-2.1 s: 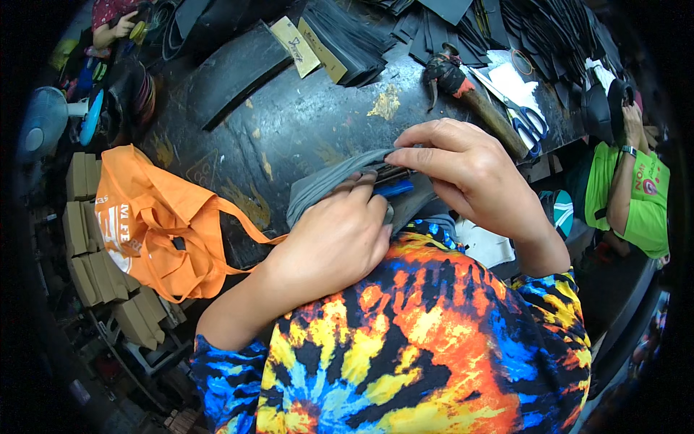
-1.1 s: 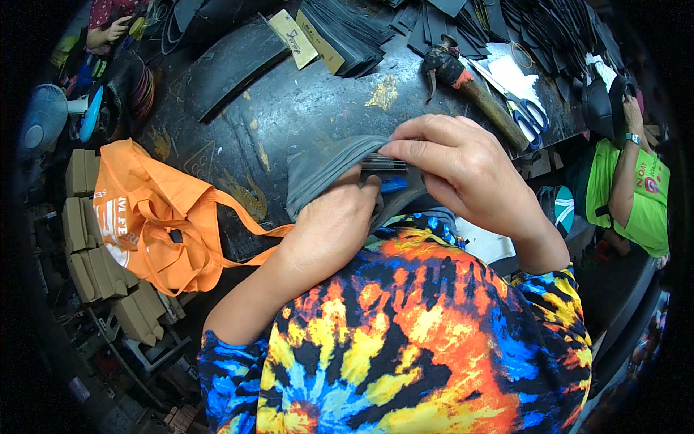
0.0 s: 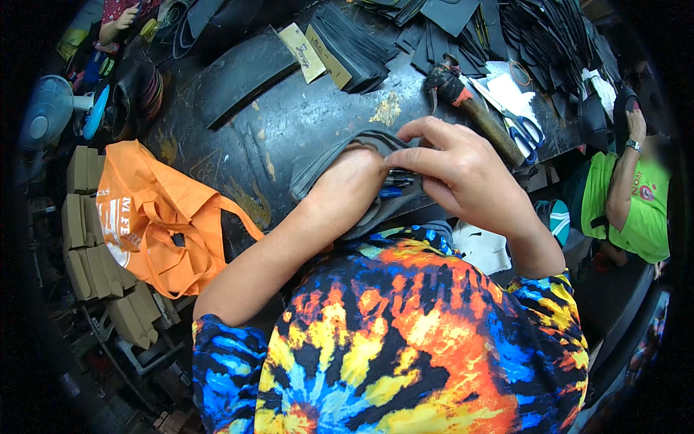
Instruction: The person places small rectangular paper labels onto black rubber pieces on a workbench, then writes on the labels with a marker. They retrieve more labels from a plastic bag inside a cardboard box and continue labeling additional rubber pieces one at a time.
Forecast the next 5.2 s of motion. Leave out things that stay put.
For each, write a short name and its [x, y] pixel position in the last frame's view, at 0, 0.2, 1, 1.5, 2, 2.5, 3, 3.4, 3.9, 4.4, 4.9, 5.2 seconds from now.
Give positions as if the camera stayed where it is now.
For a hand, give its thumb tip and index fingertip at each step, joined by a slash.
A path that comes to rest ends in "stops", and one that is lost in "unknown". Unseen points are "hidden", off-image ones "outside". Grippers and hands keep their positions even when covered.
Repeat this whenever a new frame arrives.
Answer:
gray mesh zip pouch: [363, 163] [366, 174] [356, 160] [524, 58] [511, 57] stops
clear pen with black tip: hidden hidden [252, 77] [245, 138] [333, 89] [390, 53] [357, 70] [387, 57] [313, 74] [356, 43] [428, 105] [458, 105]
tan cardboard label with bold writing: [303, 52] [303, 52] [303, 52] [303, 52] [303, 52] [303, 52] [308, 52] [275, 53] [228, 79] stops
brown cardboard label with writing: [329, 58] [329, 58] [329, 58] [329, 58] [329, 58] [329, 58] [329, 58] [329, 58] [308, 57] [311, 52] [274, 109] [270, 105]
left hand: [378, 170]/[379, 171] [372, 177]/[379, 167] [248, 81]/[242, 64] [234, 132]/[234, 116] [335, 92]/[326, 82] [359, 109]/[323, 68] [342, 94]/[334, 71] [262, 95]/[257, 73] [218, 141]/[220, 109] [287, 135]/[297, 123] [276, 111]/[279, 92] [273, 110]/[270, 87]
right hand: [426, 176]/[397, 158] [412, 219]/[407, 164] [409, 177]/[418, 158] [564, 84]/[571, 72] [427, 101]/[419, 54] [377, 65]/[373, 59] [357, 83]/[358, 74] [374, 77]/[374, 70] [330, 86]/[333, 70] [355, 68]/[348, 53] [415, 120]/[416, 95] [496, 139]/[501, 114]

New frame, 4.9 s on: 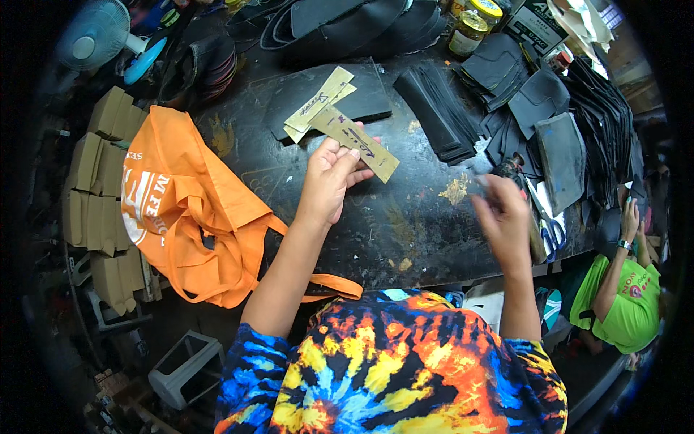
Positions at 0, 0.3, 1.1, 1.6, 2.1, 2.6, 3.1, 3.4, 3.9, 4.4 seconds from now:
clear pen with black tip: [488, 190] [509, 195] [553, 208] [445, 216] [447, 213] [536, 169] [615, 122] [644, 100] [562, 81] [463, 84]
brown cardboard label with writing: [356, 144] [352, 137] [354, 146] [306, 149] [333, 168] [463, 222] [497, 186] [624, 83] hidden hidden
left hand: [355, 147]/[359, 125] [350, 142]/[350, 115] [343, 143]/[351, 132] [297, 128]/[336, 102] [314, 137]/[355, 116] [414, 208]/[422, 193] [348, 180]/[344, 155] [310, 166]/[294, 139] stops
right hand: [473, 199]/[481, 178] [523, 225]/[535, 205] [536, 204]/[545, 193] [444, 224]/[446, 210] [443, 219]/[446, 209] [457, 209]/[447, 194] [503, 177]/[500, 170] [626, 81]/[621, 65] unknown

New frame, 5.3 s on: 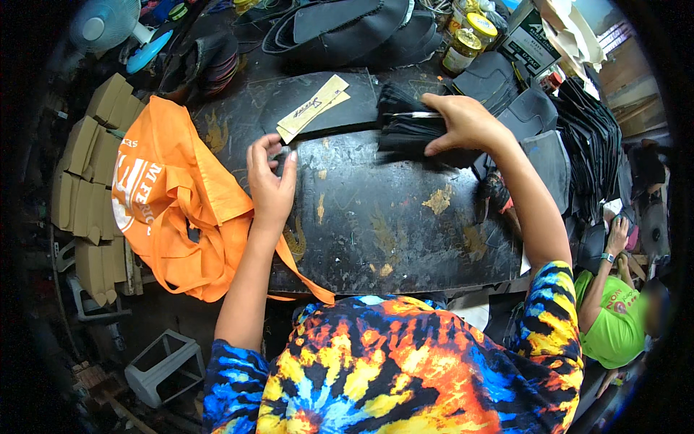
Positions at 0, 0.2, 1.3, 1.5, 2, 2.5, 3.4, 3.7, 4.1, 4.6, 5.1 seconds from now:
clear pen with black tip: [421, 114] [414, 107] [459, 148] [464, 151] [463, 157] [476, 163] [431, 175] [418, 182] [432, 169] stops
tan cardboard label with bold writing: [312, 104] [312, 104] [303, 125] [305, 128] [296, 155] [301, 153] [301, 153] [301, 153] [301, 153] [305, 157] [303, 173]
tan cardboard label with underlined writing: [329, 104] [329, 104] [329, 104] [329, 104] [329, 104] [311, 114] [365, 161] [372, 161] [416, 159] [396, 165] [398, 167]
left hand: [294, 152]/[278, 135] [293, 127]/[276, 102] [269, 157]/[266, 129] [271, 160]/[267, 131] [269, 169]/[264, 144] [287, 144]/[281, 113] [380, 183]/[395, 187] [382, 185]/[401, 181] [325, 182]/[321, 166] [277, 174]/[274, 156] [269, 178]/[269, 166]
right hand: [430, 146]/[425, 103] [418, 141]/[413, 92] [454, 159]/[457, 139] [455, 161]/[459, 143] [460, 168]/[460, 150] [465, 169]/[469, 149] [399, 199]/[397, 184] [393, 207]/[396, 186] [416, 188]/[416, 181] [420, 185]/[412, 180] [422, 185]/[411, 175]

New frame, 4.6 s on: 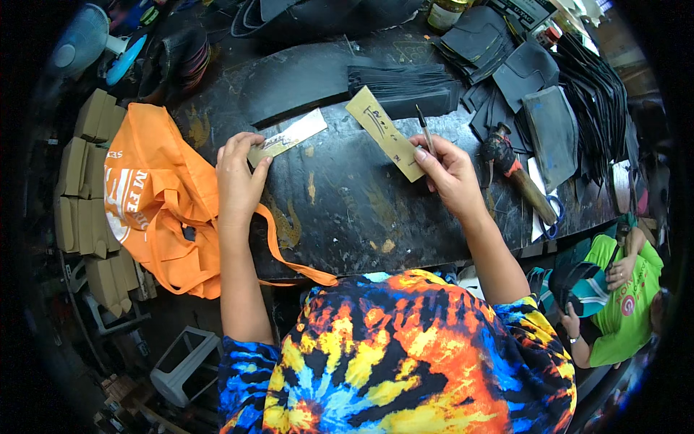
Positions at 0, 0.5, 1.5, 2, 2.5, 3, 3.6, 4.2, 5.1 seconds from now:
clear pen with black tip: [427, 135] [429, 134] [435, 140] [448, 142] stops
tan cardboard label with bold writing: [288, 137] [287, 154] [312, 160] [341, 161] [347, 160] [347, 159] [348, 158] [335, 155] [335, 157]
tan cardboard label with underlined writing: [386, 133] [389, 135] [396, 167] stops
left hand: [265, 159]/[259, 140] [255, 164]/[254, 151] [269, 156]/[275, 135] [287, 156]/[294, 130] [292, 157]/[298, 130] [291, 158]/[297, 130] [301, 158]/[294, 130] [299, 159]/[301, 142] [297, 161]/[294, 141]
right hand: [415, 152]/[407, 147] [417, 152]/[404, 142] [442, 144]/[437, 126] [400, 156]/[393, 124] [398, 156]/[392, 123] [399, 156]/[393, 124] [399, 154]/[392, 125] [435, 138]/[433, 108] [602, 26]/[597, 36]

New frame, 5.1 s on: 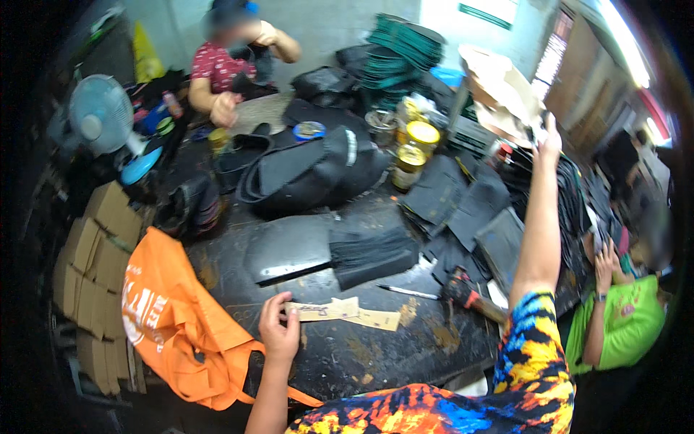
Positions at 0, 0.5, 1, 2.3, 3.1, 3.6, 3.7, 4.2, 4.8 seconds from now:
shallow cardboard box: [501, 93] [502, 92] [496, 88] [488, 168] [309, 314] stops
clear plastic bag of labels: hidden hidden hidden [493, 163] [316, 336] [315, 334] [316, 341] [317, 351] [329, 368]
left hand: [292, 310]/[289, 295] [294, 309]/[291, 296] [292, 308]/[290, 295] [290, 302]/[280, 285] [254, 334]/[223, 305] [272, 334]/[276, 316] [262, 334]/[270, 312] [253, 361]/[266, 326] [323, 415]/[334, 405]
right hand: [546, 113]/[545, 124] [531, 100]/[527, 104] [527, 114]/[521, 119] [528, 198]/[516, 192] [401, 313]/[395, 282] [341, 352]/[351, 344] [358, 336]/[368, 331] [394, 346]/[362, 327] [405, 367]/[367, 352]

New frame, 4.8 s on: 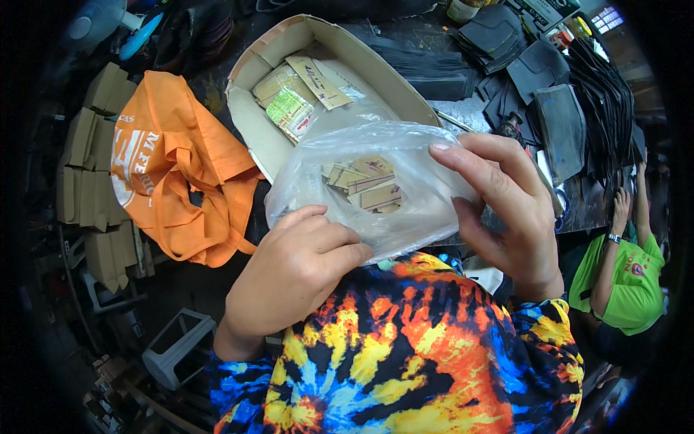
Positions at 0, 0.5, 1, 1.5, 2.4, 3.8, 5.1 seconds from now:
clear plastic bag of labels: [367, 190] [383, 184] [382, 175] [377, 184] [384, 181] [372, 166] [380, 157]
left hand: [346, 269]/[363, 253] [306, 184]/[334, 134] [304, 200]/[338, 134] [306, 216]/[339, 134] [323, 227]/[350, 174] [334, 254]/[339, 251] [351, 263]/[355, 236]
right hand: [468, 203]/[434, 157] [479, 209]/[452, 169] [451, 201]/[448, 171] [386, 198]/[362, 179] [386, 162]/[375, 152] [382, 139]/[349, 116] [381, 122]/[364, 114]

